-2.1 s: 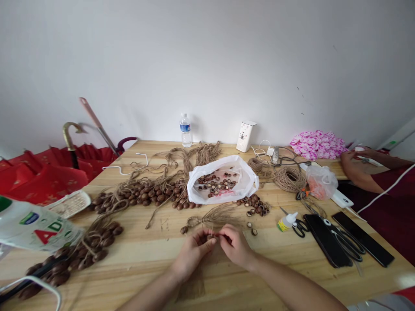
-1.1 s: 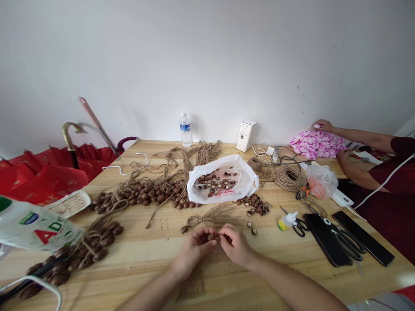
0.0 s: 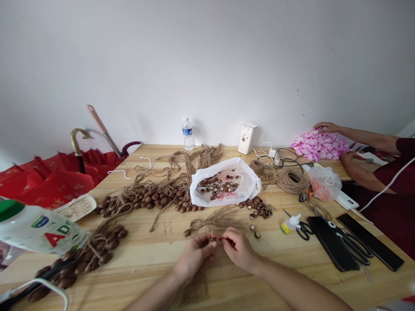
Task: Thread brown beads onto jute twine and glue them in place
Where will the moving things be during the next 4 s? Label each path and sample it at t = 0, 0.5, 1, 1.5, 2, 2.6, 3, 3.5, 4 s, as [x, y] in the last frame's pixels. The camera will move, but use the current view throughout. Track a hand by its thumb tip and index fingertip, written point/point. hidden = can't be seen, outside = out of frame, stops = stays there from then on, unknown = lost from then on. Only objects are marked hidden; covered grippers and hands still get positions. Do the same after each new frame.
round brown nut bead: [215, 240] [217, 240] [207, 239] [198, 238] [189, 236] stops
left hand: [220, 242]/[218, 241] [219, 241]/[217, 242] [216, 246]/[214, 249] [195, 246]/[193, 247] [192, 239]/[189, 237] [195, 241]/[196, 248] [229, 288]/[220, 301] [224, 264]/[225, 273] [216, 251]/[211, 271]
right hand: [224, 239]/[221, 245] [224, 240]/[221, 246] [225, 239]/[221, 244] [221, 235]/[216, 222] [216, 233]/[215, 217] [249, 227]/[254, 212] [256, 219]/[252, 218] [257, 238]/[253, 229] [263, 212]/[256, 210]

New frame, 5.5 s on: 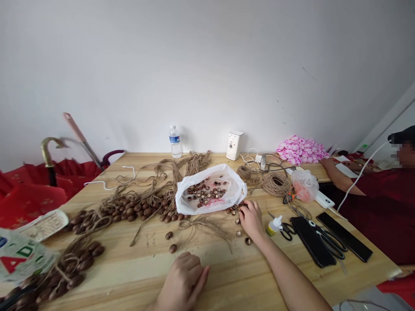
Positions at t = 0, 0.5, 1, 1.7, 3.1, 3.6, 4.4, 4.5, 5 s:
dark brown nut shell bead: [240, 210] [227, 227] [205, 254] [205, 252] [204, 250] [204, 252] [205, 252] [205, 253] [204, 256]
small glue bottle with yellow label: [274, 226] [274, 226] [274, 226] [274, 226] [274, 226] [274, 226] [225, 242] [223, 245] [211, 234]
left hand: [206, 268]/[201, 286] [203, 253]/[208, 242] [203, 257]/[206, 240] [203, 255]/[206, 242] [203, 253]/[207, 244] [202, 253]/[206, 242] [202, 254]/[208, 245] [203, 254]/[209, 246] [203, 255]/[208, 256]
right hand: [242, 211]/[239, 212] [208, 254]/[202, 253] [210, 257]/[201, 253] [237, 221]/[234, 222] [229, 188]/[223, 186] [272, 216]/[285, 201] [230, 252]/[224, 234] [225, 257]/[221, 240] [202, 248]/[205, 226]

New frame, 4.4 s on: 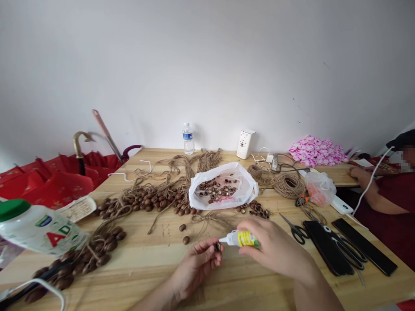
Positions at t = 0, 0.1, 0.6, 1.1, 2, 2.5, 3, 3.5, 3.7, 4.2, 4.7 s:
small glue bottle with yellow label: [240, 238] [238, 241] [227, 230] [230, 221] [229, 222] [229, 223] [229, 223] [229, 223] [230, 223] [230, 221] [233, 219]
left hand: [215, 248]/[220, 241] [216, 248]/[221, 242] [216, 249]/[221, 251] [216, 251]/[220, 244] stops
right hand: [243, 249]/[238, 231] [239, 253]/[235, 237] [216, 242]/[219, 221] [224, 225]/[227, 215] [221, 225]/[225, 218] [220, 226]/[225, 220] [219, 227]/[226, 223] [219, 228]/[229, 224] [219, 229]/[229, 225] [222, 227]/[228, 222] [228, 215]/[227, 213]

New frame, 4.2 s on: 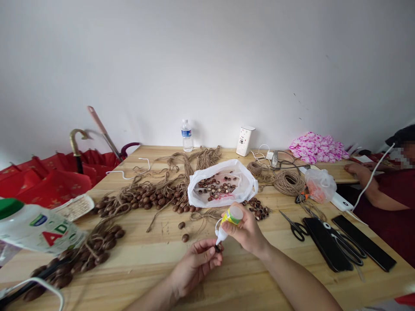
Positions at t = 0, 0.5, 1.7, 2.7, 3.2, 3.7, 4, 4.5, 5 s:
right hand: [220, 225]/[226, 221] [227, 213]/[226, 211] [221, 229]/[224, 218] [222, 223]/[226, 215] [222, 222]/[225, 215] [220, 226]/[224, 217] stops

